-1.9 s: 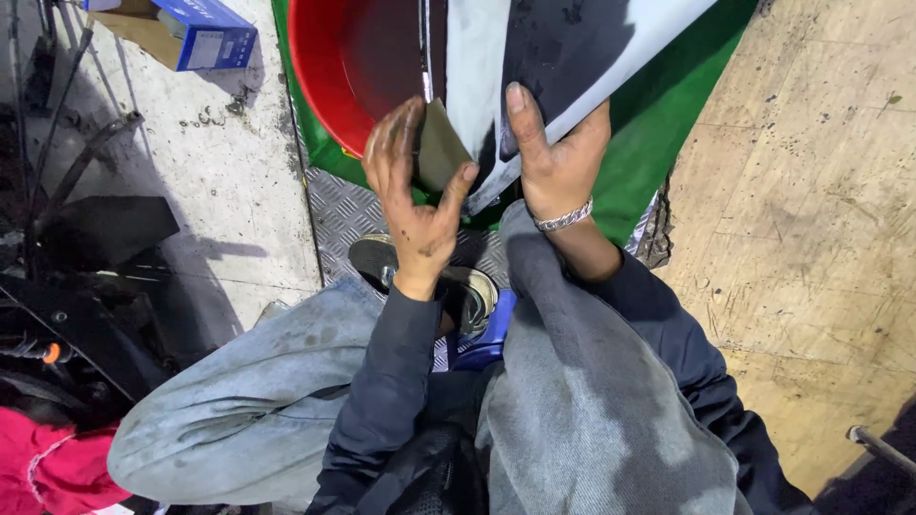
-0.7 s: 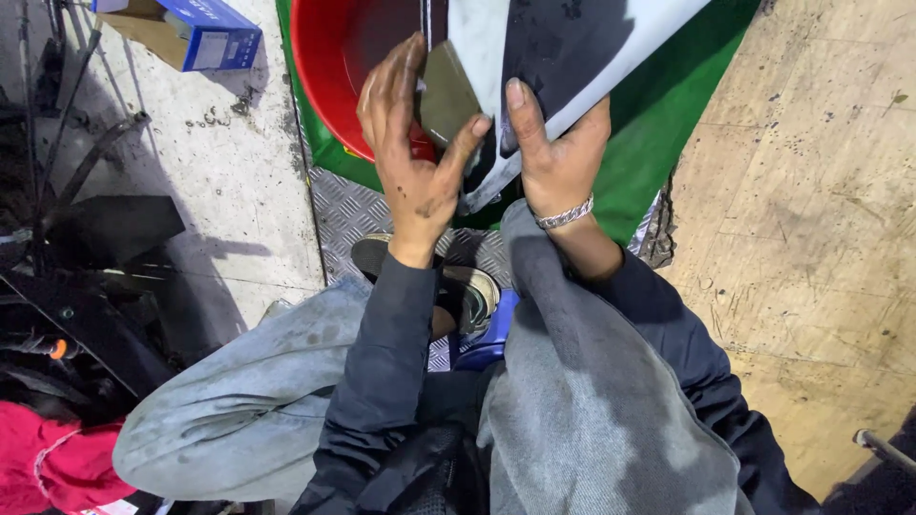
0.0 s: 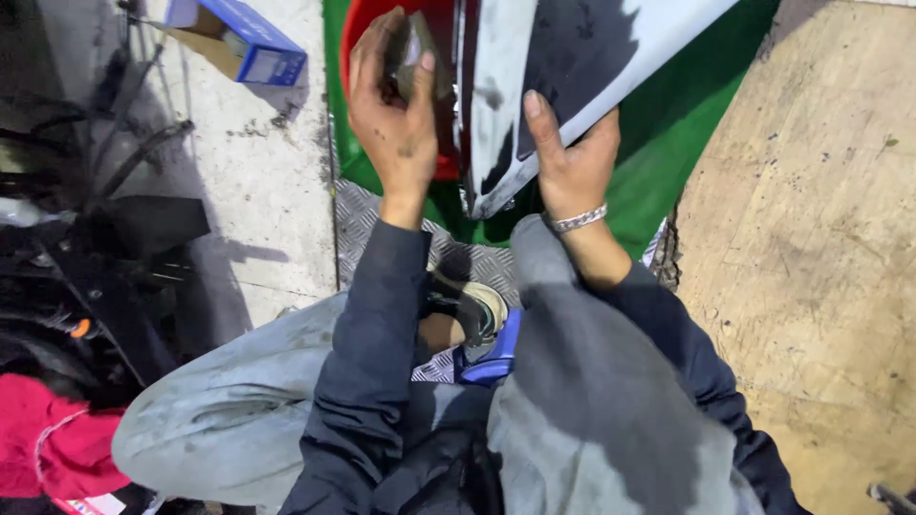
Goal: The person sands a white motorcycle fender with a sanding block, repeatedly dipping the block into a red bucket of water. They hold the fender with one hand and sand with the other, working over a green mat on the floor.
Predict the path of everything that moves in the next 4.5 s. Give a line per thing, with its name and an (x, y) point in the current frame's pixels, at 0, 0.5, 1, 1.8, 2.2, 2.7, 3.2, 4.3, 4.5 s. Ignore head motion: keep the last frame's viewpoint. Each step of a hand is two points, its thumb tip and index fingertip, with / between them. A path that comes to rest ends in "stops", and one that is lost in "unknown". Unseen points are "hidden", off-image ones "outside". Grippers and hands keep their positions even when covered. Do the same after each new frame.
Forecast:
white motorcycle fender: (572, 72) (580, 4) (544, 5) (570, 44) (568, 40) (565, 18) (568, 15) (557, 2) (557, 14)
dark olive sanding block: (411, 57) (440, 65) (463, 71) (471, 202) (481, 172) (475, 169) (490, 154) hidden hidden
left hand: (434, 62)/(405, 23) (448, 95)/(443, 84) (455, 65)/(453, 38) (486, 95)/(449, 23) (470, 107)/(452, 95) (465, 98)/(454, 91) (472, 100)/(458, 32) (480, 91)/(456, 70) (479, 97)/(457, 74)
right hand: (530, 103)/(568, 81) (549, 132)/(599, 85) (473, 89)/(441, 46) (501, 225)/(473, 197) (510, 182)/(478, 163) (498, 186)/(470, 163) (508, 168)/(475, 149) (500, 176)/(474, 156) (519, 160)/(486, 148)

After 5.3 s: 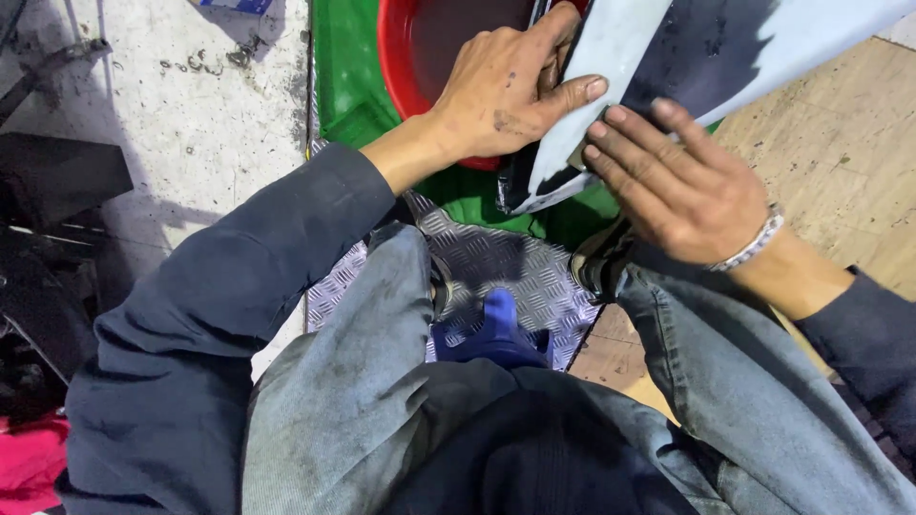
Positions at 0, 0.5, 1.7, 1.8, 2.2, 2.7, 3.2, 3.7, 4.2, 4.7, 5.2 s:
white motorcycle fender: (701, 57) (703, 52) (702, 58) (699, 55) (702, 55) (705, 56) (713, 50) (719, 42) (710, 49) stops
dark olive sanding block: (587, 154) (563, 179) (563, 172) (581, 150) (591, 144) (587, 151) (584, 158) (556, 184) (572, 169) stops
right hand: (598, 170)/(582, 144) (585, 199)/(561, 166) (573, 198)/(553, 174) (596, 175)/(572, 148) (591, 170)/(578, 144) (578, 204)/(552, 183) (585, 179)/(576, 152) (573, 203)/(554, 177) (581, 182)/(570, 161) (572, 193)/(558, 172) (563, 212)/(543, 186)

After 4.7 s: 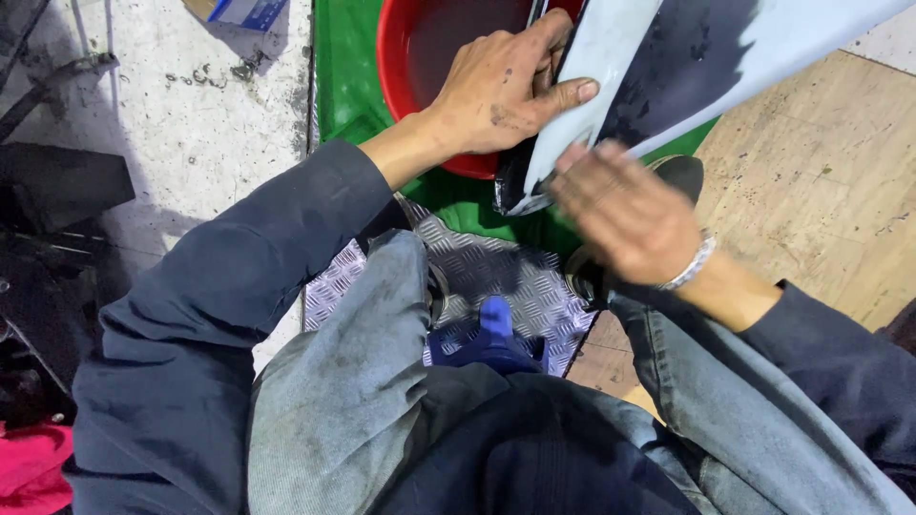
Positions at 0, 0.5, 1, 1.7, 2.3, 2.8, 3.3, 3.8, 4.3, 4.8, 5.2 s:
white motorcycle fender: (687, 64) (693, 64) (689, 68) (689, 66) (689, 66) (695, 65) (726, 31) outside outside outside outside
dark olive sanding block: (558, 183) (558, 178) (557, 173) (564, 163) (559, 177) (555, 187) hidden hidden hidden hidden hidden
left hand: (595, 90)/(564, 54) (595, 93)/(559, 59) (595, 90)/(568, 48) (598, 96)/(568, 58) (599, 97)/(571, 58) (603, 89)/(575, 50) (602, 75)/(586, 29) outside outside outside outside
right hand: (565, 200)/(551, 179) (556, 218)/(537, 193) (558, 194)/(549, 171) (562, 188)/(554, 165) (563, 200)/(545, 178) (557, 194)/(545, 177) (556, 215)/(535, 187) (560, 205)/(538, 173) (561, 153)/(540, 116) (574, 162)/(545, 133) (612, 135)/(581, 97)

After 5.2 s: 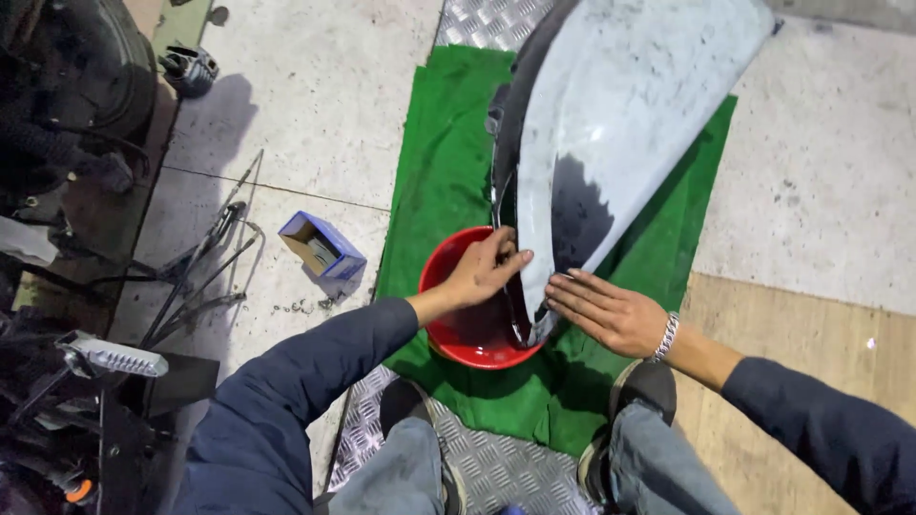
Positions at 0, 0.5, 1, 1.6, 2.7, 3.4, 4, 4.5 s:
white motorcycle fender: (615, 129) (613, 119) stops
right hand: (573, 319)/(549, 302) (560, 317)/(537, 300) (554, 331)/(534, 314) (550, 341)/(528, 327) (555, 337)/(536, 322) (559, 322)/(538, 307) (559, 326)/(537, 312) (565, 320)/(535, 302)

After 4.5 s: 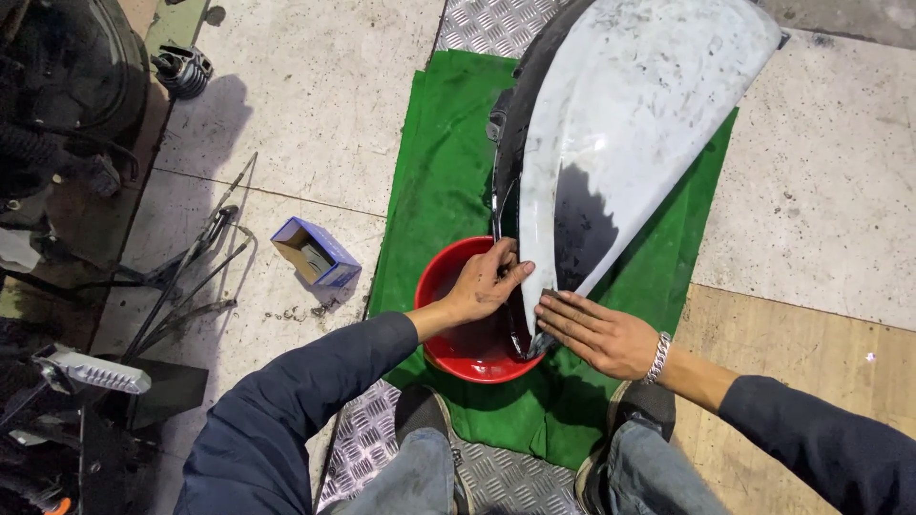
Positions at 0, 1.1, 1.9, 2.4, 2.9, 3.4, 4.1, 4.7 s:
right hand: (569, 338)/(539, 319) (563, 325)/(543, 310) (559, 336)/(541, 325) (565, 337)/(543, 321) (564, 339)/(544, 321) (552, 362)/(534, 350) (556, 355)/(541, 344) (557, 369)/(535, 354)

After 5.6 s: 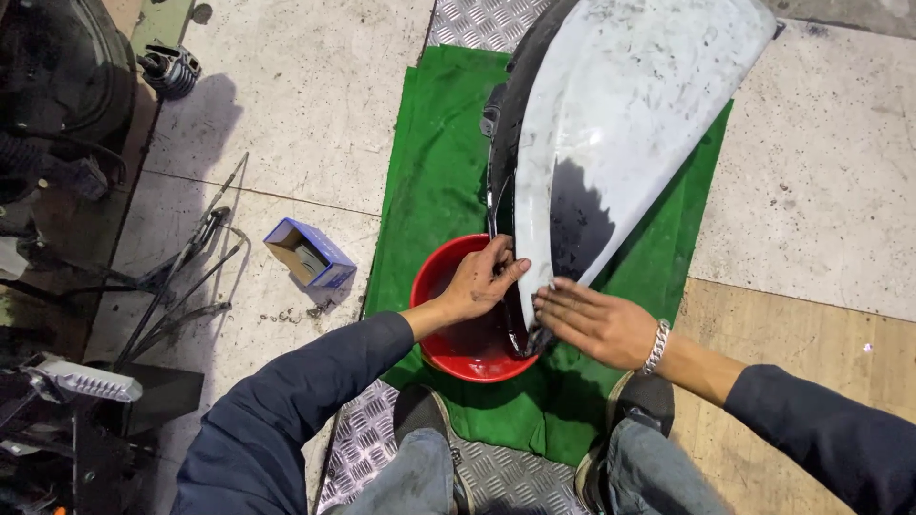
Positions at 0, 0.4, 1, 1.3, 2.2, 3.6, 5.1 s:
white motorcycle fender: (613, 129) (612, 133) (607, 133) (607, 136) (570, 193) (542, 247) (515, 328)
dark olive sanding block: (547, 299) (550, 294) hidden hidden (522, 329) (506, 334) (498, 318)
left hand: (525, 263)/(512, 255) (525, 264)/(512, 256) (522, 266)/(509, 259) (521, 267)/(509, 260) (519, 328)/(515, 296) (513, 374)/(508, 324) (513, 361)/(512, 311)
right hand: (553, 332)/(540, 318) (553, 325)/(542, 314) (543, 352)/(531, 341) (546, 353)/(534, 340) (525, 332)/(524, 322) (551, 311)/(586, 274) (540, 318)/(531, 318)

